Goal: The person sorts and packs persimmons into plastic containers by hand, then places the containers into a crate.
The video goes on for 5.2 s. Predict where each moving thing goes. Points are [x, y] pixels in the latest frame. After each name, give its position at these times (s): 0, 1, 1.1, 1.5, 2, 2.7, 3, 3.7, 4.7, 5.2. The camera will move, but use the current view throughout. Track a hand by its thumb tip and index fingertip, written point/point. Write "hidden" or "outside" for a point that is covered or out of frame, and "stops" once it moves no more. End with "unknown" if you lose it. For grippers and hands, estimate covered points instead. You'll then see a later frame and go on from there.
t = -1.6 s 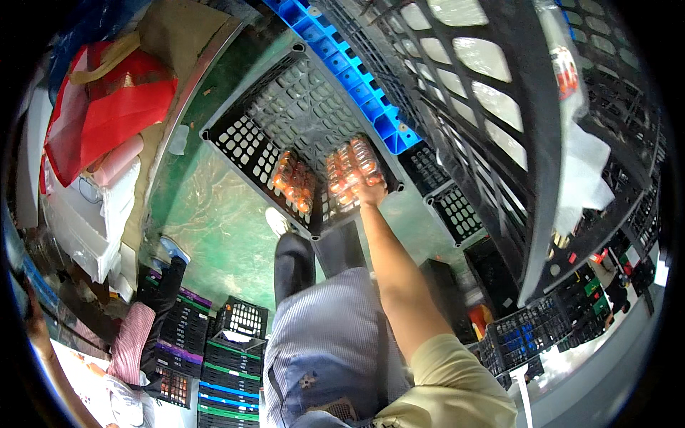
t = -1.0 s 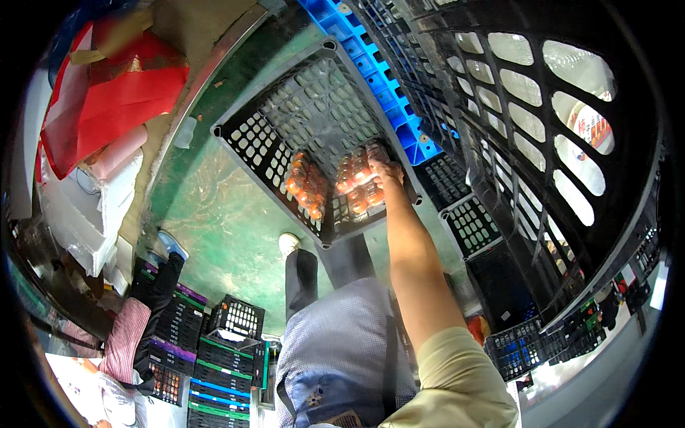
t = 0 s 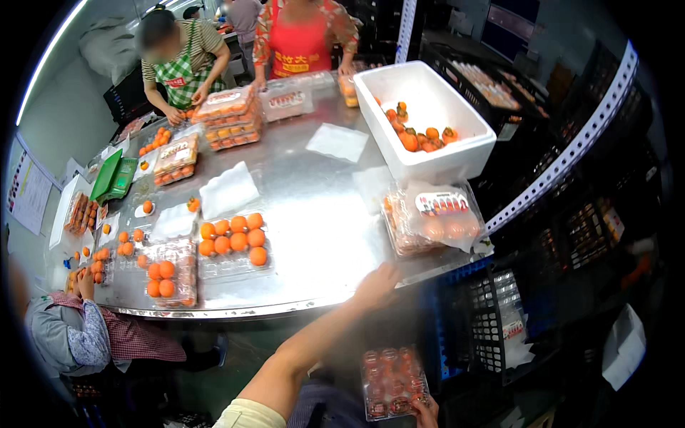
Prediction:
clear plastic clamshell container: [394, 382] [341, 228] [334, 227] [327, 224] [324, 225] [325, 211] [312, 194] [326, 232] [331, 227] [337, 225]
left hand: [396, 294]/[399, 275] [543, 347]/[539, 332] [538, 328]/[535, 313] [530, 324]/[529, 313] [489, 418]/[493, 398] [304, 262]/[305, 257] [300, 256]/[303, 253] [304, 266]/[311, 271] [318, 259]/[326, 262] [331, 231]/[330, 226]
right hand: [415, 399]/[418, 391] [367, 245]/[370, 240] [358, 243]/[362, 240] [350, 243]/[353, 239] [348, 243]/[351, 240] [349, 225]/[359, 212] [344, 216]/[338, 194] [356, 263]/[356, 258] [315, 244]/[311, 233] [361, 217]/[370, 209]

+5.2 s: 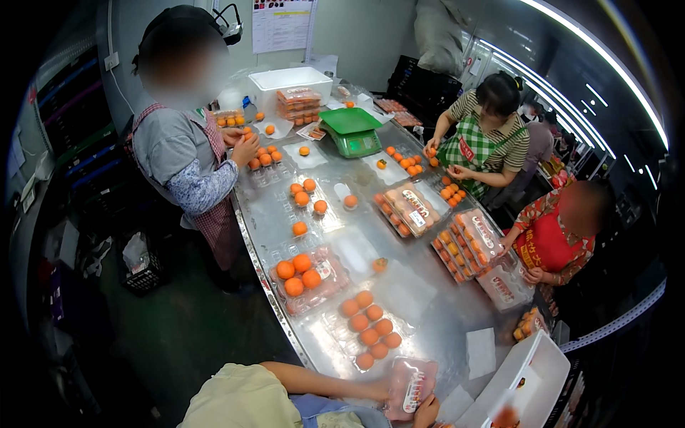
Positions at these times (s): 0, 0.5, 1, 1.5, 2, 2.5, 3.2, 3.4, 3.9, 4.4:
left hand: [409, 401]/[410, 390] [412, 396]/[422, 379] [398, 392]/[418, 383] [364, 364]/[367, 358] [350, 377]/[349, 375] [351, 384]/[352, 384] [354, 381]/[353, 385] [354, 382]/[354, 385] [355, 384]/[358, 385] [353, 391]/[359, 390]
right hand: [424, 397]/[432, 398] [397, 411]/[393, 415] [373, 403]/[359, 402] [367, 380]/[378, 372] [358, 383]/[362, 378] [354, 385]/[361, 381] [349, 382]/[355, 378] stops

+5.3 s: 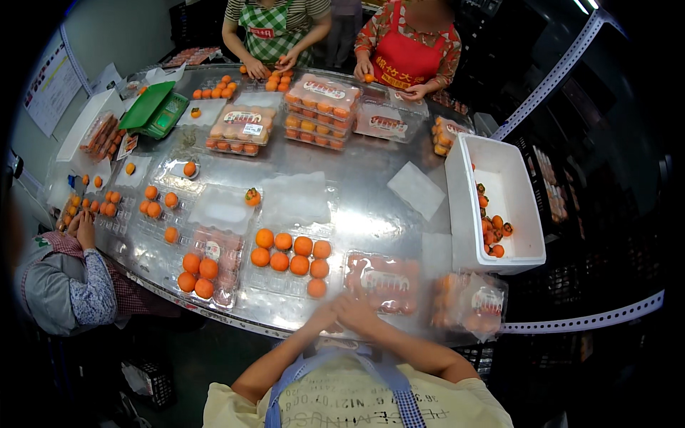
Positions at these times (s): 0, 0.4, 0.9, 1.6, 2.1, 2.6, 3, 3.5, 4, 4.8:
left hand: [336, 312]/[343, 307] [345, 315]/[343, 313] [339, 312]/[337, 317] [330, 322]/[326, 325] [378, 268]/[383, 254] [352, 255]/[357, 239] stops
right hand: [341, 313]/[337, 307] [334, 311]/[333, 306] [366, 291]/[357, 283] [374, 209]/[377, 199] [366, 214]/[368, 208] [391, 247]/[389, 234] [472, 344]/[433, 344] [479, 364]/[441, 365] [483, 367]/[439, 383] [385, 289]/[394, 274]

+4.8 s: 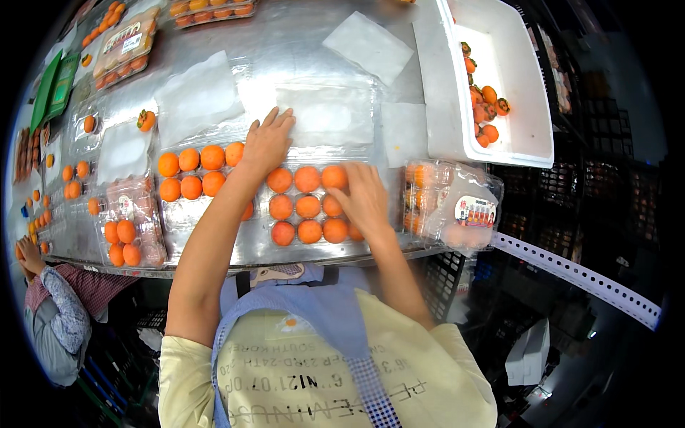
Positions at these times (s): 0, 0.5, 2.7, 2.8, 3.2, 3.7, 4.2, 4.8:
orange persimmon: [334, 178] [333, 181] [336, 147] [339, 147] [327, 135] [321, 131] stops
right hand: [334, 190]/[344, 169] [333, 191]/[338, 168] [331, 164]/[336, 129] [338, 161]/[334, 133] [321, 148]/[330, 119] [310, 184]/[315, 158] [312, 192]/[313, 166] [305, 202]/[310, 166]

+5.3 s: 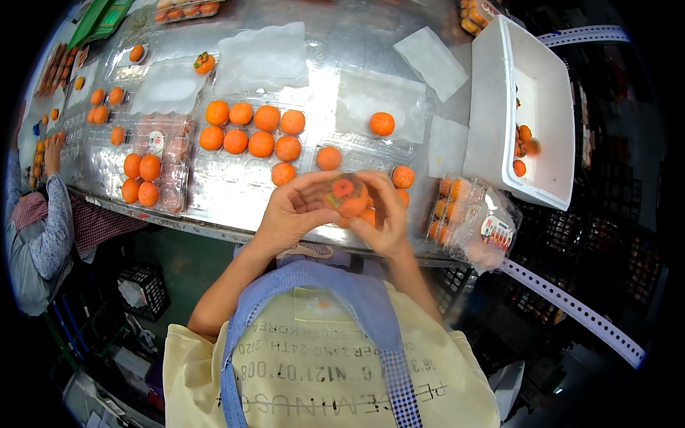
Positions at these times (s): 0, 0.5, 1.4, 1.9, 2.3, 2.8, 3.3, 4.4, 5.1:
orange persimmon: [348, 196] [553, 159] hidden hidden hidden hidden hidden hidden hidden
orange persimmon: [329, 158] [329, 158] [333, 162] [333, 194] [419, 168] hidden hidden hidden hidden
orange persimmon: [348, 191] [348, 191] [348, 191] [348, 191] [348, 191] [349, 190] [352, 191] [336, 206] hidden
left hand: [336, 215]/[338, 173] [289, 189]/[284, 162] [294, 193]/[298, 181] [321, 210]/[323, 175] [324, 216]/[318, 173] [305, 200]/[309, 185] [307, 202]/[309, 188] [335, 232]/[332, 190] [286, 184]/[277, 161]
right hand: [342, 221]/[357, 176] [557, 178]/[542, 148] [333, 176]/[337, 149] [330, 217]/[344, 175] [416, 174]/[419, 150] [357, 196]/[363, 175] [355, 203]/[356, 181] [343, 212]/[337, 194] [440, 155]/[443, 140]

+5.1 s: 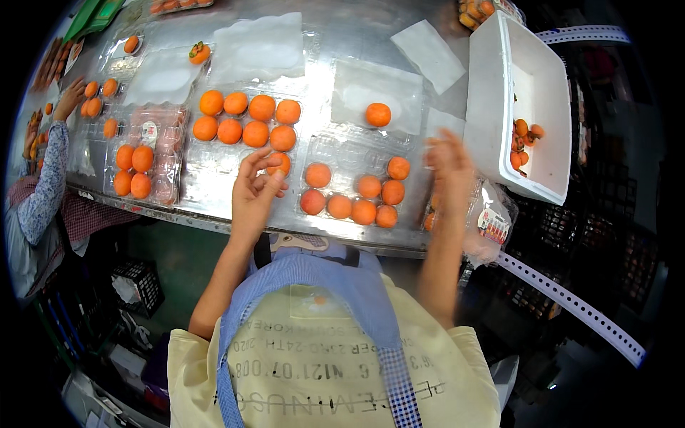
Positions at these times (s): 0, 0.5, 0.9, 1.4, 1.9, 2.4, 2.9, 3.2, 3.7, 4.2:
orange persimmon: [318, 174] [317, 175] [321, 175] [312, 185] [416, 157] hidden hidden hidden hidden hidden
green persimmon calyx: hidden hidden hidden [297, 180] [292, 180] [302, 186] [438, 149] [551, 142] hidden hidden
left hand: [280, 174]/[271, 150] [275, 177]/[273, 161] [296, 192]/[290, 167] [308, 200]/[303, 171] [286, 182]/[293, 172] [300, 193]/[305, 180] [311, 201]/[313, 179] [261, 197]/[260, 185] [272, 232]/[270, 222] [318, 237]/[307, 202]
right hand: [438, 146]/[440, 131] [320, 188]/[320, 168] [326, 186]/[331, 159] [327, 186]/[327, 170] [408, 162]/[414, 146] [515, 148]/[505, 128] [424, 164]/[421, 149] [444, 159]/[449, 137] [312, 212]/[306, 192] [327, 214]/[320, 200]

